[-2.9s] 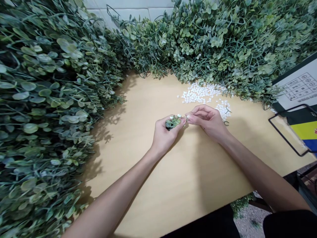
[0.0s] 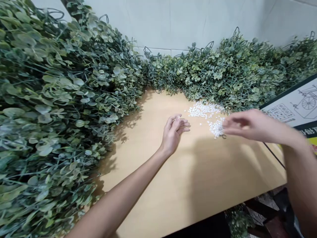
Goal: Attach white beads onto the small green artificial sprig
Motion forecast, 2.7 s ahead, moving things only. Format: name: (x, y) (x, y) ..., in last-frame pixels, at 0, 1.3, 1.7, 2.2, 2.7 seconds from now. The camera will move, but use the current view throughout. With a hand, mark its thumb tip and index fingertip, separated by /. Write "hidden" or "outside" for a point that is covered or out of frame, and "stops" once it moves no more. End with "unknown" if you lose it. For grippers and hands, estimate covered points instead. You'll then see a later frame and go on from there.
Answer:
left hand: (180, 118)/(181, 117) (236, 232)/(242, 228) (227, 204)/(234, 192) (217, 171)/(220, 168) (177, 114)/(173, 112)
right hand: (227, 134)/(230, 127) (185, 112)/(182, 108) (187, 109)/(182, 107) (194, 101)/(189, 91) (186, 94)/(185, 93)

